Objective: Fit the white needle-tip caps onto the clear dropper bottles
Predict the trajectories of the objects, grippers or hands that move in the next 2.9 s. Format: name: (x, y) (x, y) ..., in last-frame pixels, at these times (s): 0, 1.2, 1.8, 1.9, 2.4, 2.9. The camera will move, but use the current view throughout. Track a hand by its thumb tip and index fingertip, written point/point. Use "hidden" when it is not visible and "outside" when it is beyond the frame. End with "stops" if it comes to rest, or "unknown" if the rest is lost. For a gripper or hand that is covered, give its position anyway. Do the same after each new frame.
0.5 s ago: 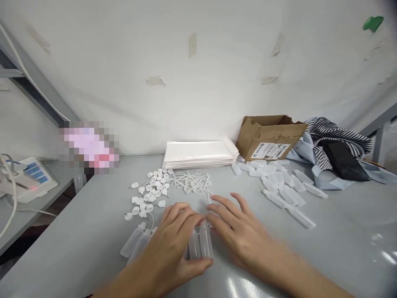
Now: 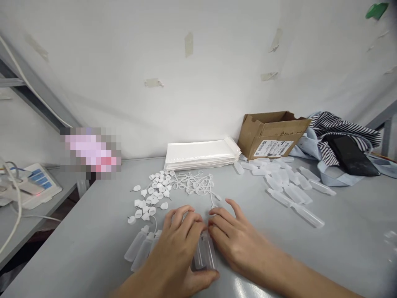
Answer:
left hand: (213, 268)/(209, 234) (209, 260)/(203, 219) (191, 217)/(193, 215) (191, 216)/(193, 215) (190, 222)/(199, 217) (191, 223)/(198, 217)
right hand: (214, 233)/(212, 236) (213, 226)/(210, 217) (224, 201)/(218, 208) (225, 200)/(219, 206) (221, 206)/(222, 208) (223, 206)/(224, 208)

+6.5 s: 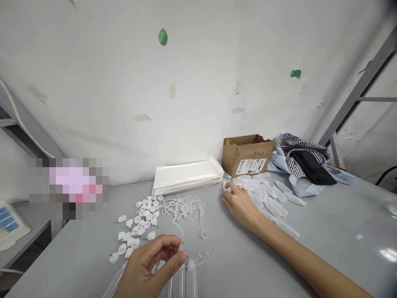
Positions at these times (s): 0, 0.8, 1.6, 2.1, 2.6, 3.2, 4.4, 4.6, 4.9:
clear dropper bottle: (227, 188) (199, 228) (190, 250) (193, 255) (197, 252) (195, 271) (197, 256) (197, 251) (200, 261)
white cap tether with ring: (179, 231) (174, 228) (185, 232) (195, 228) (190, 232) (201, 242) (204, 241) (205, 231) (206, 230)
left hand: (184, 251)/(181, 251) (180, 243)/(179, 244) (187, 255)/(185, 253) unknown
right hand: (225, 196)/(223, 199) (211, 235)/(209, 242) (203, 252)/(200, 262) (192, 267)/(187, 240) (194, 263)/(192, 247) outside/(192, 268) (193, 275)/(187, 252) (195, 264)/(190, 244) (192, 262)/(196, 252)

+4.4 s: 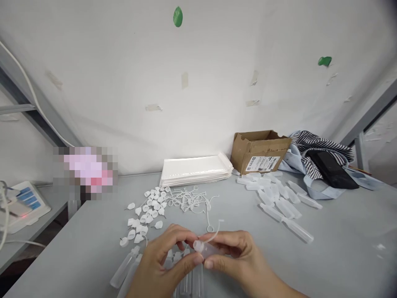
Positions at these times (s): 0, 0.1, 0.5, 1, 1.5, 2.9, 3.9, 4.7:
clear dropper bottle: (207, 250) (207, 245) (209, 254) (209, 267) (209, 273) (207, 271) (209, 275) (209, 275)
clear dropper bottle: hidden hidden hidden hidden hidden (242, 181) hidden (236, 204)
white cap tether with ring: (214, 235) (216, 226) (216, 225) (217, 236) (218, 263) hidden (221, 254) (221, 254)
left hand: (198, 253)/(198, 245) (197, 256)/(202, 235) (204, 266)/(205, 234) (199, 277)/(210, 244) (199, 287)/(212, 252) (193, 288)/(208, 246) (166, 216)/(173, 210) (205, 230)/(212, 235)
right hand: (202, 268)/(197, 245) (205, 257)/(200, 237) (202, 255)/(205, 245) (208, 227)/(210, 242) (219, 253)/(210, 260) (216, 258)/(211, 262) (229, 177)/(229, 171) (237, 205)/(233, 201)

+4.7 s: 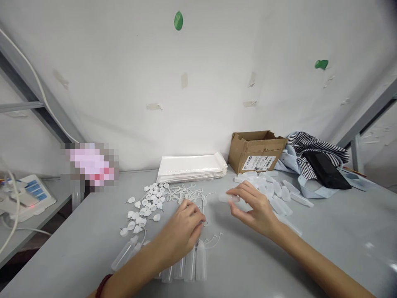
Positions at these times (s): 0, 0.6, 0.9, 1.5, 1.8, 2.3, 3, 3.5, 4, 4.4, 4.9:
clear dropper bottle: (228, 198) (222, 215) (216, 216) (213, 219) (211, 228) (211, 228) (216, 215) (216, 223) (211, 239) (210, 247) (211, 264)
white cap tether with ring: (203, 212) (191, 207) (195, 209) (202, 214) (204, 223) (204, 227) (207, 225) (204, 227) (220, 231) (223, 230) (224, 241)
left hand: (199, 223)/(205, 227) (186, 209)/(193, 214) (188, 215)/(199, 220) (194, 221)/(205, 225) (197, 229)/(206, 229) (200, 232)/(208, 226) (190, 221)/(202, 228) (200, 241)/(207, 216) (207, 250)/(209, 218) (201, 255)/(211, 225) (213, 281)/(214, 247)
right hand: (230, 199)/(226, 196) (224, 217)/(216, 214) (218, 224)/(214, 217) (216, 226)/(205, 217) (213, 236)/(205, 228) (213, 236)/(205, 223) (215, 208)/(212, 213) (214, 209)/(212, 214) (211, 222)/(206, 237) (223, 200)/(218, 207) (219, 257)/(215, 243)

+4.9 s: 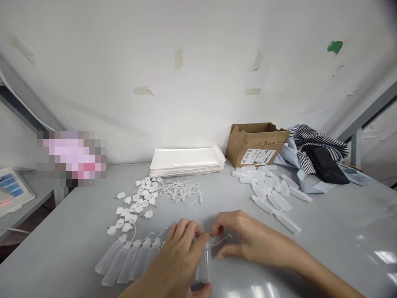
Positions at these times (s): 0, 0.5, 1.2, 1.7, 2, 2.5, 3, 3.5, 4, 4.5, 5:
clear dropper bottle: (184, 260) (184, 260) (184, 260) (184, 260) (184, 260) (184, 260) (168, 256) (172, 254) (172, 246) (174, 245) (186, 245)
clear dropper bottle: (193, 264) (193, 264) (193, 264) (193, 264) (193, 264) (193, 264) (179, 256) (182, 255) (183, 246) (184, 244) (196, 246)
clear dropper bottle: (207, 263) (208, 260) (205, 251) (206, 249) (206, 249) (206, 252) (195, 253) (195, 253) (193, 244) (195, 242) (208, 243)
white cap tether with ring: (221, 240) hidden hidden hidden hidden hidden hidden hidden hidden hidden (220, 224)
row of clear dropper bottles: (140, 261) (140, 261) (140, 261) (156, 256) (159, 255) (150, 253) (145, 254) (152, 254) (153, 251) (154, 251) (155, 258)
left hand: (209, 281)/(211, 245) (216, 296)/(207, 227) (219, 278)/(206, 222) (168, 293)/(171, 236) (177, 278)/(177, 226) (139, 280)/(141, 232) (148, 271)/(148, 221) (166, 274)/(163, 222) (165, 265)/(164, 220) (167, 264)/(166, 221) (199, 198)/(198, 200)
right hand: (216, 259)/(212, 243) (217, 255)/(208, 248) (216, 248)/(210, 247) (227, 241)/(211, 246) (228, 237)/(214, 244) (198, 291)/(192, 225) outside/(186, 228) (182, 292)/(182, 231) (180, 275)/(180, 222) (185, 278)/(183, 221) (251, 180)/(248, 182)

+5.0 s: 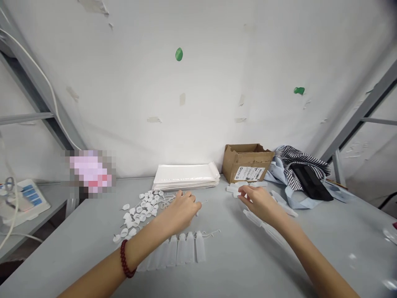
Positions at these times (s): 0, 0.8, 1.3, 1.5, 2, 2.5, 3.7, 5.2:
clear dropper bottle: (251, 217) (251, 215) (243, 209) (222, 214) (204, 231) (202, 231) (208, 228) (201, 246)
white cap tether with ring: hidden (182, 211) (180, 199) (185, 215) (194, 223) hidden (200, 207) (203, 220)
left hand: (195, 210)/(195, 212) (177, 211)/(181, 215) (172, 205)/(174, 206) (177, 212)/(182, 215) (187, 228)/(192, 230) (191, 237)/(199, 233) (195, 242)/(202, 230) (203, 237)/(205, 237)
right hand: (240, 194)/(239, 196) (259, 216)/(258, 217) (247, 212)/(246, 212) (223, 216)/(223, 212) (208, 235)/(202, 225) (207, 237)/(202, 222) (212, 224)/(210, 224) (199, 252)/(205, 243)

